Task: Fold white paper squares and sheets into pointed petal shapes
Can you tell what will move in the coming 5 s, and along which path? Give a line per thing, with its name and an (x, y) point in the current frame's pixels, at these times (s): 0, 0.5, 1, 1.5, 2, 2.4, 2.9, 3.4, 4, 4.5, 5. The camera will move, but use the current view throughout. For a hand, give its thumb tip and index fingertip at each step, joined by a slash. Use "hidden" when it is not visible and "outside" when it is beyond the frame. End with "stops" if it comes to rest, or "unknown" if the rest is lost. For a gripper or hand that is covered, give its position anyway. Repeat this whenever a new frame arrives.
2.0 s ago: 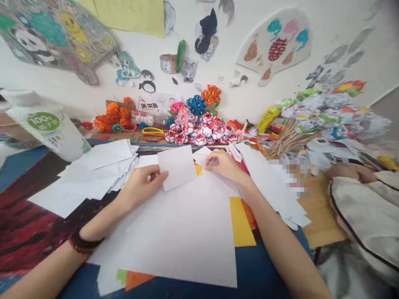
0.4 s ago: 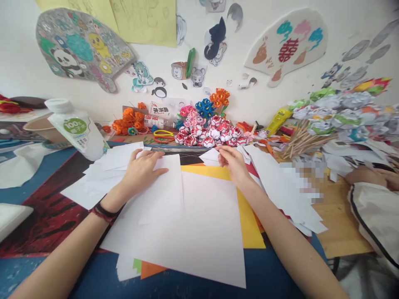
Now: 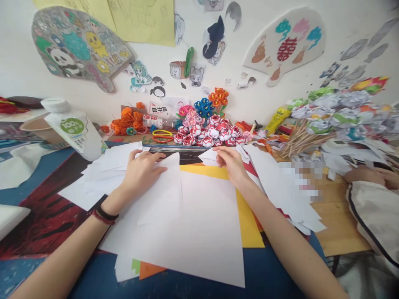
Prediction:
creased white paper piece: (163, 186) (177, 178) (192, 184) (201, 162) (197, 164) (197, 164) (196, 164) (196, 164) (196, 164) (197, 165) (192, 161)
left hand: (166, 165)/(165, 157) (170, 157)/(167, 147) (194, 181)/(189, 156) (196, 152)/(195, 151) (195, 161)/(192, 156) (195, 161)/(193, 156) (194, 161)/(191, 156) (194, 161)/(192, 155) (194, 161)/(192, 155) (196, 164)/(197, 161) (192, 159)/(191, 157)
right hand: (218, 150)/(214, 151) (194, 185)/(185, 175) (200, 170)/(191, 166) (213, 153)/(211, 150) (209, 159)/(207, 160) (209, 158)/(207, 160) (210, 156)/(206, 161) (210, 156)/(205, 160) (211, 156)/(206, 161) (210, 157)/(209, 163) (204, 170)/(206, 175)

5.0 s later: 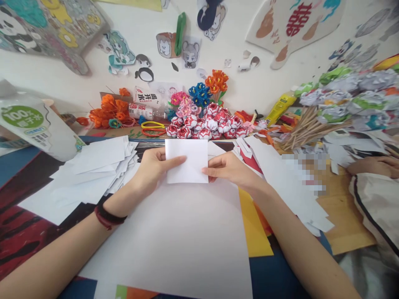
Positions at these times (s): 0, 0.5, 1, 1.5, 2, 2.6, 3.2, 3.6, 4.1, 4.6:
creased white paper piece: (187, 161) (187, 163) (187, 164) (187, 163) (187, 163) (187, 164) (192, 165) (196, 162) (194, 162) (191, 166)
left hand: (188, 157)/(187, 154) (187, 158)/(187, 157) (187, 159)/(187, 158) (187, 159)/(187, 157) (187, 159)/(187, 157) (187, 160)/(187, 157) (191, 162)/(191, 158) (184, 158)/(177, 158) (182, 153)/(177, 159) (175, 145)/(173, 156)
right hand: (203, 171)/(204, 176) (201, 175)/(206, 179) (200, 176)/(207, 181) (201, 176)/(206, 180) (201, 176)/(206, 181) (200, 176)/(206, 181) (202, 166)/(214, 175) (206, 161)/(216, 171) (204, 163)/(215, 172) (202, 168)/(214, 176)

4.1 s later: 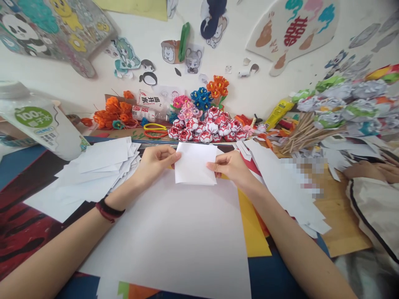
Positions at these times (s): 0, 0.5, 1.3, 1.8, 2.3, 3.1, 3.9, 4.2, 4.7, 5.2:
creased white paper piece: (196, 164) (193, 167) (196, 165) (199, 160) (201, 159) (203, 156) (206, 149) (202, 150) (207, 191) (206, 207)
left hand: (185, 155)/(180, 160) (178, 147)/(175, 158) (179, 153)/(174, 165) (182, 156)/(178, 170) (184, 160)/(178, 173) (185, 163)/(179, 175) (185, 160)/(182, 172) (181, 156)/(181, 163) (191, 172)/(188, 181) (200, 179)/(196, 186)
right hand: (206, 165)/(216, 174) (203, 169)/(215, 177) (207, 166)/(218, 174) (210, 163)/(219, 171) (212, 161)/(218, 167) (213, 157)/(219, 166) (216, 152)/(221, 161) (212, 159)/(212, 161) (209, 166)/(206, 170) (199, 177)/(199, 179)

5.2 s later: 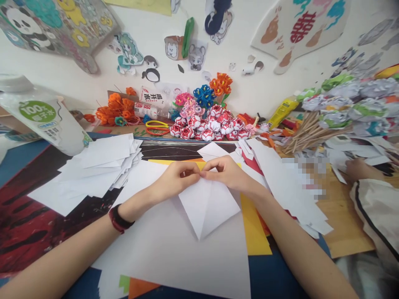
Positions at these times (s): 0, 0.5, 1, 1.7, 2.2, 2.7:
creased white paper piece: (208, 204) (224, 176) (198, 196) (174, 165) (190, 177) (195, 198)
left hand: (201, 176)/(198, 183) (187, 166)/(184, 173) (196, 164)/(190, 174) (171, 144)/(167, 152) (183, 155)/(179, 164) (193, 171)/(194, 175)
right hand: (201, 174)/(200, 177) (223, 153)/(223, 154) (207, 173)/(207, 176) (218, 161)/(219, 168) (204, 163)/(204, 169) (198, 171)/(204, 179)

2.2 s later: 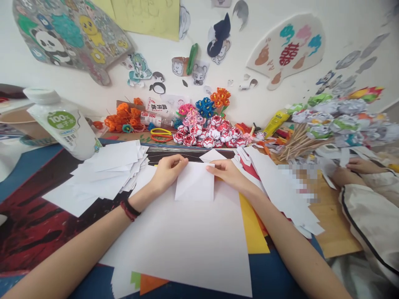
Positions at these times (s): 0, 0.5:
creased white paper piece: (195, 181) (200, 200)
left hand: (189, 160)/(184, 169) (198, 175)/(199, 179)
right hand: (208, 168)/(207, 173) (203, 175)/(208, 183)

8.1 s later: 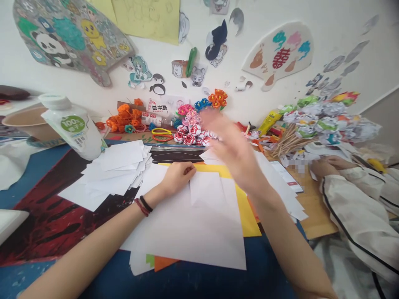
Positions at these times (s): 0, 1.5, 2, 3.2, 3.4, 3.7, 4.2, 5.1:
creased white paper piece: (206, 189) (211, 201) (220, 176) (208, 200) (194, 181) (197, 163) (211, 168) (200, 169)

